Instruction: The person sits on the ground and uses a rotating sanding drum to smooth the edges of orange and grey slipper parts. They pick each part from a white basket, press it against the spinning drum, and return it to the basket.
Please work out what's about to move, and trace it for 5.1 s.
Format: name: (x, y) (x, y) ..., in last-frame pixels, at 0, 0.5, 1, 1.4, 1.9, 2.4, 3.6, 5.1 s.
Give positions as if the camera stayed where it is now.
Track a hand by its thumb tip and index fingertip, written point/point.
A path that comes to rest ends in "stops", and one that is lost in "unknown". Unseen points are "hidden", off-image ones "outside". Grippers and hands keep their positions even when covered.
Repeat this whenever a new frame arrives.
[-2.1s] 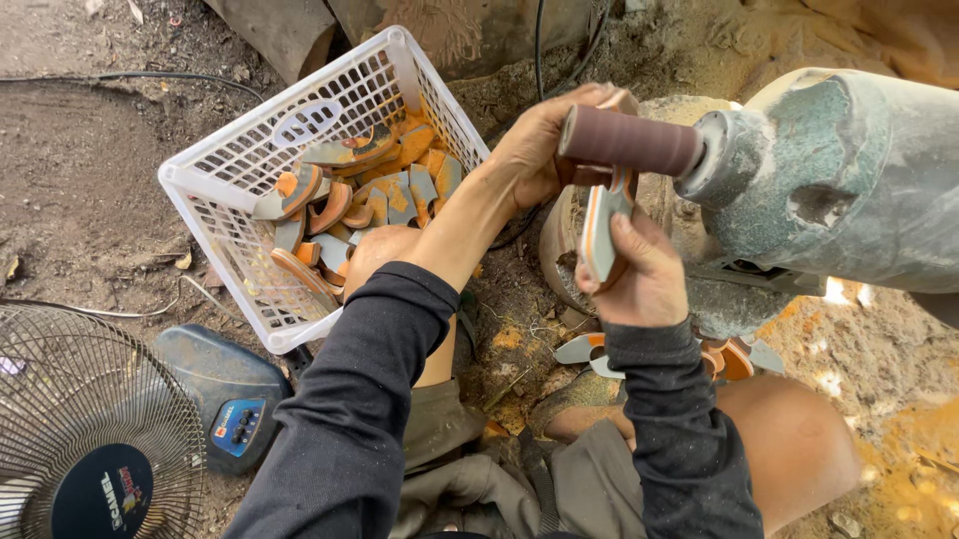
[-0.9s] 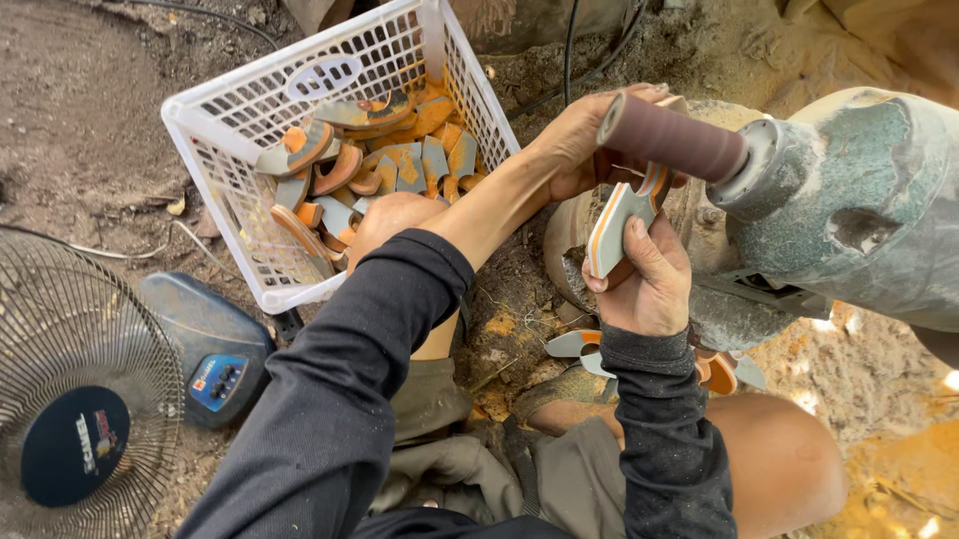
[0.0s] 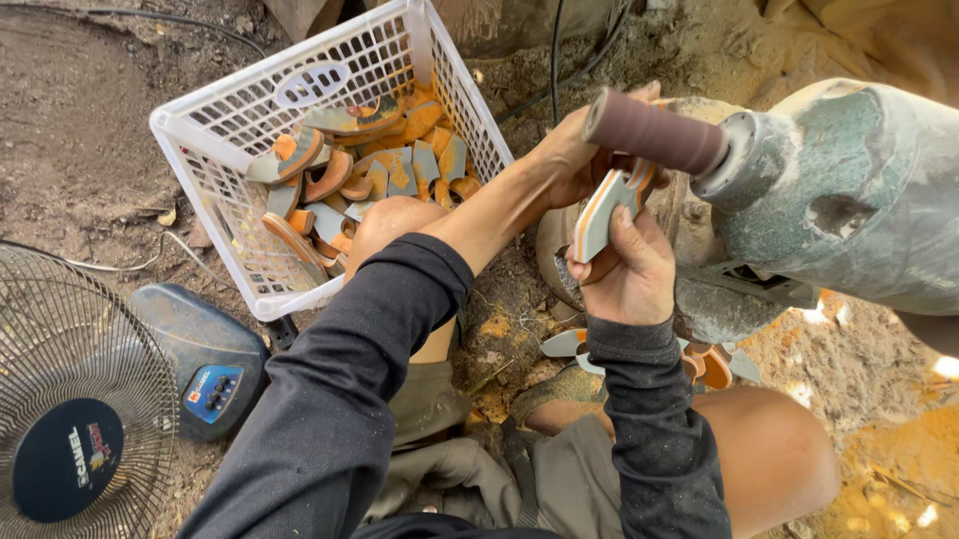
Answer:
curved orange and grey slipper part: (625, 192) (616, 230) (619, 212) (620, 215) (621, 176) (689, 102) (689, 103) (658, 102)
left hand: (644, 94)/(666, 130) (639, 152)/(656, 177) (639, 141)/(655, 154) (643, 147)/(659, 163) (623, 134)/(641, 134) (628, 135)/(642, 130) (632, 139)/(640, 142) (639, 133)/(651, 126)
right hand: (631, 211)/(609, 193) (624, 241)/(589, 237) (649, 186)/(600, 210) (652, 198)/(601, 219) (584, 212)/(585, 218) (598, 173)/(603, 188) (604, 177)/(607, 186) (630, 186)/(632, 173)

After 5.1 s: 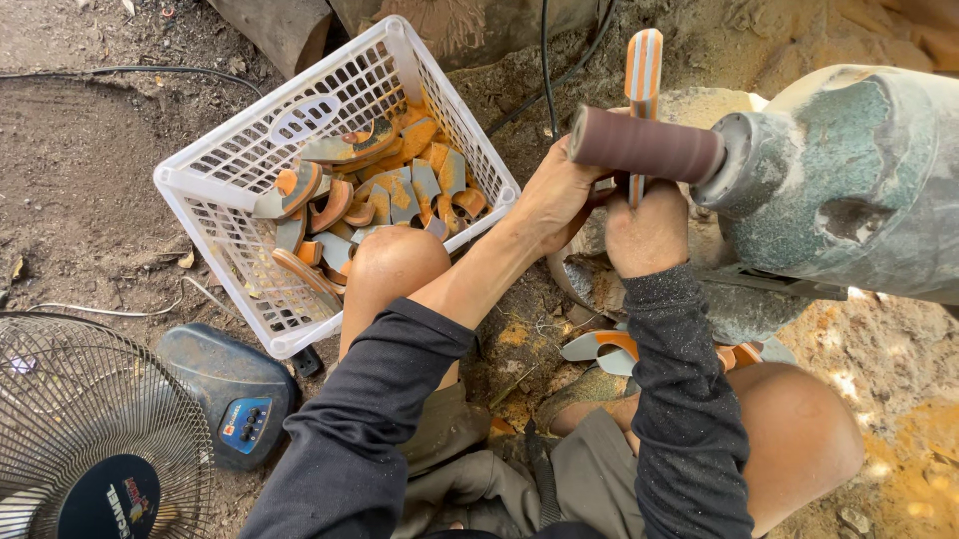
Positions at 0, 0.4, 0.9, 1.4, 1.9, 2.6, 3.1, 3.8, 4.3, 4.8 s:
curved orange and grey slipper part: (641, 108) (646, 105) (620, 219) (615, 203) (620, 202) (634, 175) (637, 176) (625, 190) (632, 179) (634, 174)
left hand: (624, 143)/(637, 133) (614, 163)/(630, 160) (599, 184)/(605, 177) (563, 155)/(569, 142) (608, 152)/(620, 138) (628, 134)/(639, 107) (630, 134)/(639, 104) (619, 144)/(632, 138) (625, 134)/(638, 126) (629, 121)/(642, 101)
right hand: (622, 196)/(624, 181) (602, 213)/(601, 206) (676, 222)/(658, 209) (636, 248)/(628, 223) (585, 213)/(581, 222) (592, 185)/(587, 192) (597, 184)/(593, 195) (587, 209)/(583, 231) (593, 201)/(582, 204) (594, 190)/(584, 205)

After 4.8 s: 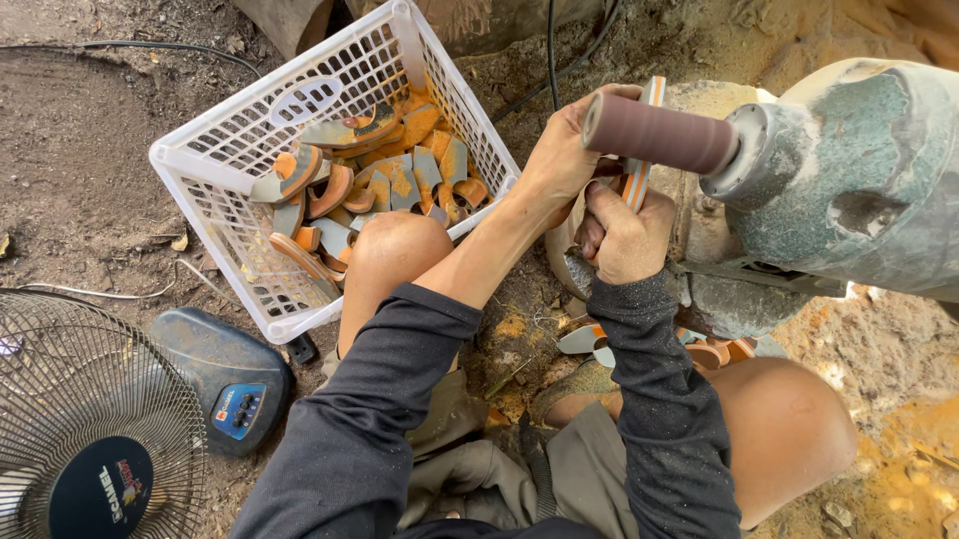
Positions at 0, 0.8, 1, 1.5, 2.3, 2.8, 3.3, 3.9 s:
curved orange and grey slipper part: (638, 172) (627, 223) (627, 222) (630, 177) (624, 226) (620, 180) (632, 164) (621, 212)
left hand: (635, 119)/(648, 98) (622, 186)/(641, 165) (622, 166)/(635, 153) (621, 121)/(631, 99) (618, 170)/(628, 144) (615, 132)/(633, 122) (626, 115)/(639, 98) (610, 174)/(629, 157)
right hand: (598, 187)/(587, 201) (582, 259)/(583, 286) (588, 238)/(588, 257) (597, 183)/(602, 200) (587, 245)/(587, 256) (594, 208)/(592, 221) (604, 191)/(600, 194) (589, 252)/(593, 262)

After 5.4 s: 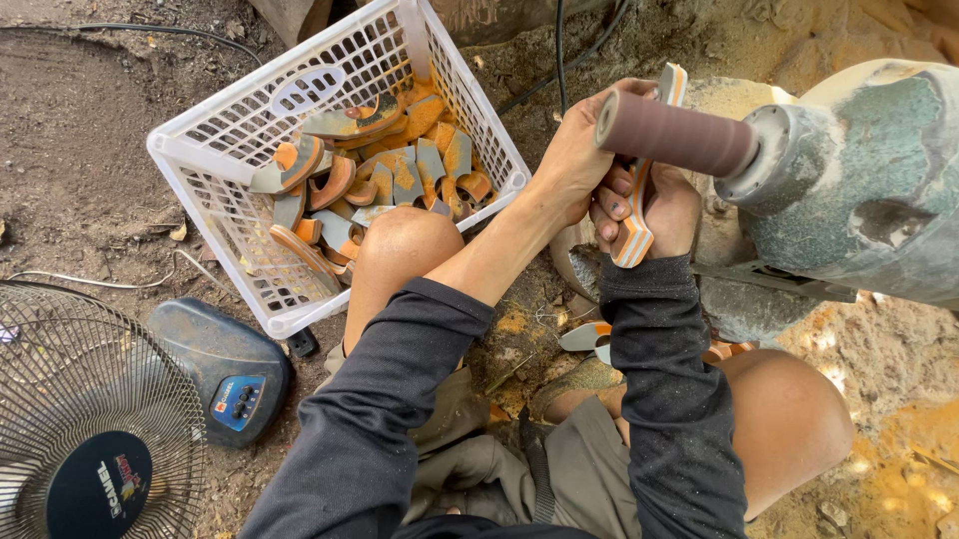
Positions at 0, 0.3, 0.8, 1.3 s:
curved orange and grey slipper part: (641, 180) (637, 192) (630, 225) (631, 243)
left hand: (644, 116)/(657, 87) (640, 133)/(646, 136) (635, 162)/(657, 148) (638, 189)/(665, 167)
right hand: (674, 145)/(634, 170) (671, 162)/(629, 175) (658, 199)/(617, 212) (667, 222)/(615, 233)

